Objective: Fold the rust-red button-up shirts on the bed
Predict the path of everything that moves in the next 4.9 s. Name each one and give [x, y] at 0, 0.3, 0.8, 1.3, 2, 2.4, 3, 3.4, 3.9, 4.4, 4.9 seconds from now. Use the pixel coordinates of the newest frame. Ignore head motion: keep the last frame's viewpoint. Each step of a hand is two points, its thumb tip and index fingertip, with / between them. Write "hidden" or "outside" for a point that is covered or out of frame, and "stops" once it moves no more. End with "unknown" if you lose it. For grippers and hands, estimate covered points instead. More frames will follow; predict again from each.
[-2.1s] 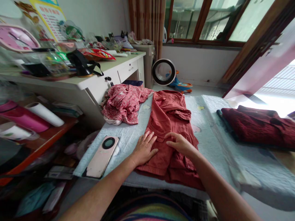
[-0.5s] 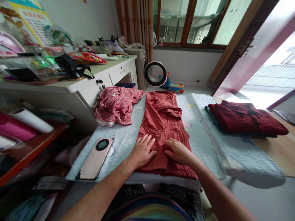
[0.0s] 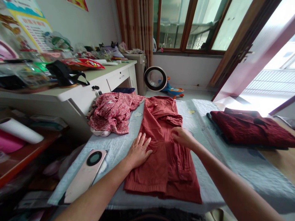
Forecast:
left hand: [151, 151]/[150, 139] [151, 144]/[151, 138] [152, 124]/[148, 117] [152, 124]/[148, 117] [152, 124]/[148, 116] [153, 125]/[151, 118] [156, 116]/[157, 117] [155, 115]/[157, 114] [159, 119]/[160, 118] [154, 120]/[159, 119] [156, 118]/[159, 117]
right hand: [173, 134]/[170, 136] [180, 118]/[183, 116] [188, 104]/[184, 103] [187, 113]/[186, 114] [188, 95]/[188, 97] [187, 107]/[189, 103] [165, 125]/[161, 122] [154, 127]/[154, 121] [161, 131]/[157, 124] [164, 126]/[161, 124] [170, 115]/[167, 113]

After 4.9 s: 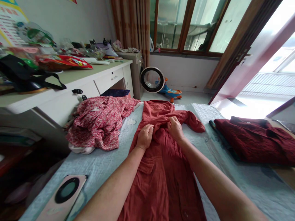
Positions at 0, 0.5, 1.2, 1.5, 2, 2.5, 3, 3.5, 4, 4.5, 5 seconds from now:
left hand: [153, 129]/[155, 126] [161, 135]/[160, 128] unknown
right hand: [168, 124]/[165, 122] [186, 121]/[185, 114] [151, 126]/[146, 119] [164, 124]/[159, 122] [151, 135]/[151, 126] [156, 131]/[152, 127] [158, 125]/[159, 119] [158, 118]/[162, 113] [160, 114]/[165, 110] [160, 111]/[166, 108] [163, 110]/[166, 105]

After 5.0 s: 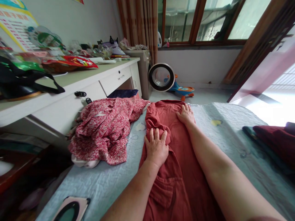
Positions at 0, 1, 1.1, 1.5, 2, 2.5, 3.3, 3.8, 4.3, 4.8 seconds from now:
right hand: [177, 112]/[181, 106] [175, 113]/[177, 111] [175, 113]/[178, 110] [174, 132]/[172, 125] [171, 134]/[170, 126] [175, 131]/[179, 123] [180, 140]/[181, 131] [179, 150]/[182, 137] [187, 145]/[192, 135] [181, 155]/[181, 142]

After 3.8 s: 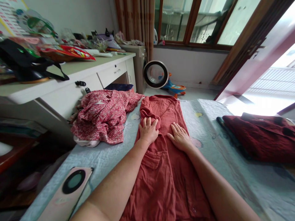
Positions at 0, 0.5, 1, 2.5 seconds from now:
right hand: [167, 134]/[170, 125] [174, 130]/[178, 123] [168, 137]/[169, 128] [174, 134]/[170, 128]

